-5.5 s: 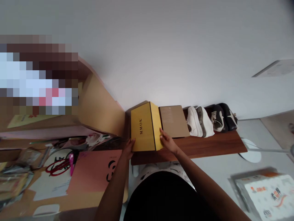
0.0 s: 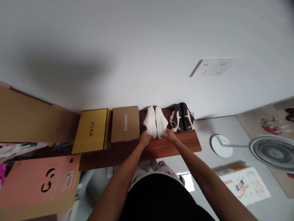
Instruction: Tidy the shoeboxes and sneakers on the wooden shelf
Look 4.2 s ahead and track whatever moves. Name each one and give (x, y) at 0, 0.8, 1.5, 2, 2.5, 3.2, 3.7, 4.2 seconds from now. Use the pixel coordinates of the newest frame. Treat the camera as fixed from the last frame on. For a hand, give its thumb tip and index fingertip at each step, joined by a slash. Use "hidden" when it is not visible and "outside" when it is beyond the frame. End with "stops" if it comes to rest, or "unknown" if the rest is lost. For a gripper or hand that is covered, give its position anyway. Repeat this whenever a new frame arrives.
yellow MMOK shoebox: (92, 130) (92, 130) (92, 130) (92, 130) (92, 130) (92, 130) (91, 131) (84, 134)
left hand: (153, 138)/(151, 135) (152, 134)/(153, 133) (154, 133)/(154, 131) (179, 133)/(177, 130) (180, 131)/(179, 129) (152, 150)/(154, 146) (88, 152)/(92, 151) (89, 156)/(83, 154)
right hand: (159, 135)/(163, 134) (159, 133)/(158, 133) (161, 132)/(161, 130) (188, 131)/(188, 127) (187, 129)/(186, 129) (173, 150)/(172, 146) (135, 141)/(134, 144) (122, 147)/(136, 143)

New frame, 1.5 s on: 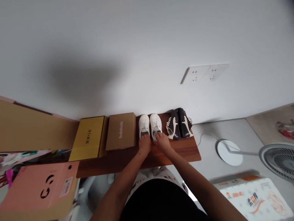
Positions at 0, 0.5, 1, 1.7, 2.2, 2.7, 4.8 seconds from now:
yellow MMOK shoebox: (89, 138) (89, 138) (89, 138) (89, 138) (89, 139) (81, 142) (91, 139)
left hand: (150, 141)/(150, 138) (177, 141)/(175, 137) (177, 138)/(177, 136) (147, 160)/(149, 155) (85, 160)/(89, 159) (84, 165)/(78, 163) (144, 141)/(144, 137)
right hand: (157, 141)/(157, 138) (186, 138)/(187, 134) (186, 136)/(184, 136) (170, 160)/(168, 155) (131, 149)/(130, 152) (114, 157)/(129, 153) (162, 136)/(162, 141)

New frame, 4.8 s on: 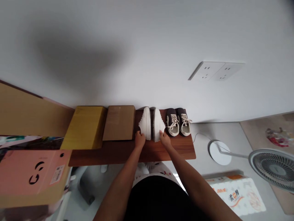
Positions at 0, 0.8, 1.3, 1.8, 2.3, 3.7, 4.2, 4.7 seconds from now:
left hand: (142, 135)/(141, 131) (172, 129)/(173, 131) (173, 132)/(169, 128) (139, 152)/(141, 151) (91, 157)/(92, 148) (76, 131)/(81, 131) (75, 131)/(82, 131) (67, 131)/(80, 132)
right hand: (160, 131)/(159, 136) (191, 129)/(188, 134) (189, 127)/(186, 131) (187, 143)/(184, 144) (125, 162)/(126, 159) (92, 132)/(103, 130) (90, 131)/(99, 131) (87, 134)/(95, 133)

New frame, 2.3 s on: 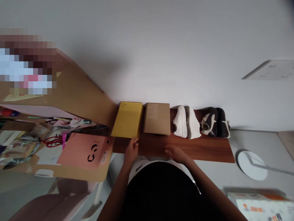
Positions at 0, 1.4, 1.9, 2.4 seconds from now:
left hand: (138, 144)/(136, 137) (120, 122)/(122, 122) (120, 121)/(123, 123) (117, 120)/(123, 123)
right hand: (166, 152)/(165, 150) (133, 124)/(140, 123) (132, 123)/(137, 124) (132, 124)/(135, 125)

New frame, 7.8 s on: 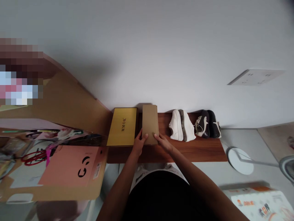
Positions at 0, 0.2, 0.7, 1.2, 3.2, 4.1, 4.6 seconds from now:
brown balabala shoebox: (150, 124) (150, 124) (157, 124) (155, 124) (151, 123) stops
left hand: (147, 134)/(144, 129) (148, 134)/(144, 129) (147, 135)/(148, 135) (146, 134)/(143, 131) (178, 138)/(173, 133) (180, 138)/(179, 136) (179, 136)/(178, 135)
right hand: (154, 134)/(152, 131) (155, 134)/(153, 131) (170, 135)/(170, 128) (165, 134)/(164, 132) (188, 139)/(189, 133) (189, 140)/(189, 136) (186, 136)/(185, 135)

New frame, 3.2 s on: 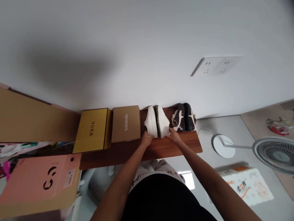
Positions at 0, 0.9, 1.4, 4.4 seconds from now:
left hand: (154, 137)/(149, 132) (155, 136)/(155, 134) (154, 134)/(155, 133) (183, 129)/(182, 127)
right hand: (165, 136)/(166, 129) (164, 137)/(165, 133) (162, 133)/(161, 132) (187, 128)/(187, 126)

